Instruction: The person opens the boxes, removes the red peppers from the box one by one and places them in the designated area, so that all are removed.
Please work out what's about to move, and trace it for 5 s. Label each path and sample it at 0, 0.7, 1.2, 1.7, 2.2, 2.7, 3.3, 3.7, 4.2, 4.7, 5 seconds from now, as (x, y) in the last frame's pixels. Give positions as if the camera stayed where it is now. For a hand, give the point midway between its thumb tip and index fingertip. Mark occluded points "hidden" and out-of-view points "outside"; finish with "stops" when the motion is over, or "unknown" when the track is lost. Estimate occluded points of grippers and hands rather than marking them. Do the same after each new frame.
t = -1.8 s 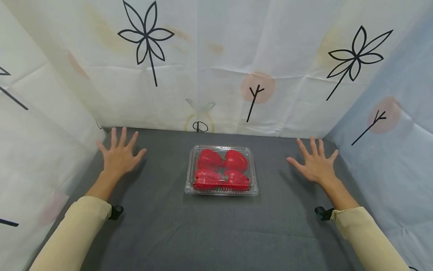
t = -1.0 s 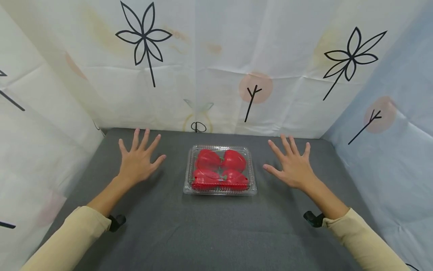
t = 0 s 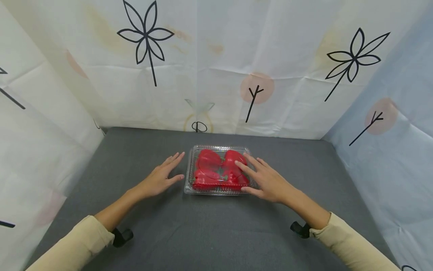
left hand: (181, 166) (184, 177) (184, 181) stops
right hand: (239, 178) (226, 192) (213, 197) (206, 199) (204, 198) stops

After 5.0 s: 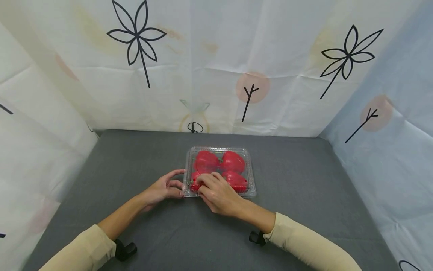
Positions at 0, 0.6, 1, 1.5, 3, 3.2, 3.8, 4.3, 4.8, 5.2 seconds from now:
right hand: (198, 198) (198, 198) (198, 193) (220, 184) (238, 180) (239, 181) stops

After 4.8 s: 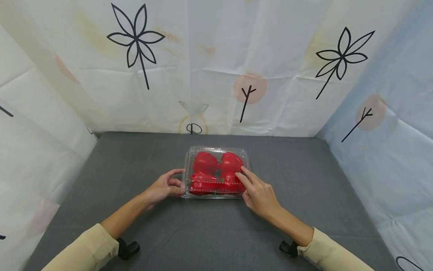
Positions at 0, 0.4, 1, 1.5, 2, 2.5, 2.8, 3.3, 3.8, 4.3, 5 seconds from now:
clear plastic clamshell box: (217, 173) (217, 173) (217, 173) (217, 176) (219, 178) (219, 178) (220, 180) stops
left hand: (183, 181) (183, 181) (183, 179) (183, 182) (184, 191) (185, 193) (185, 195) (185, 199) (185, 200) (185, 199) (186, 196)
right hand: (240, 183) (240, 182) (245, 170) (251, 153) (260, 136) (253, 131) (250, 136) (248, 146) (246, 155) (247, 156) (250, 167)

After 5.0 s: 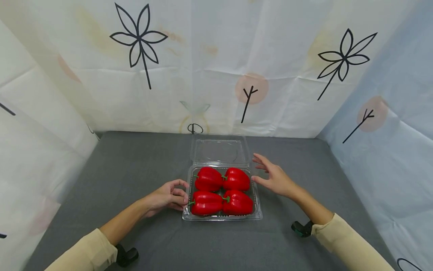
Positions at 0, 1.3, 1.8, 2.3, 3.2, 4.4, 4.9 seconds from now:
right hand: (252, 167) (236, 201) (234, 203) (234, 203) (236, 203) (237, 200) (239, 194)

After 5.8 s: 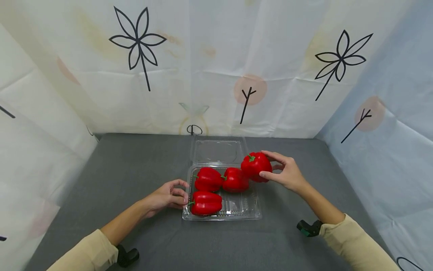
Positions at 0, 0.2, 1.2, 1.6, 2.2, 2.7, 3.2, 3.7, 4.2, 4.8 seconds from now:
red bell pepper: (256, 167) (265, 160) (290, 160) stops
right hand: (262, 163) (270, 157) (293, 154) (293, 154) (288, 148) (265, 151) (242, 166) (231, 178) stops

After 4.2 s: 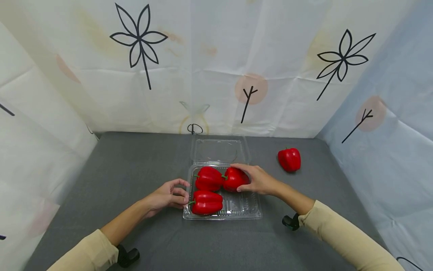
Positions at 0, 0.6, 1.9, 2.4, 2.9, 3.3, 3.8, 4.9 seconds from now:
red bell pepper: (236, 179) (236, 179) (245, 168) (256, 164) (268, 158) stops
right hand: (232, 179) (232, 179) (242, 166) (254, 161) (267, 153) (271, 153) (269, 155) (241, 160)

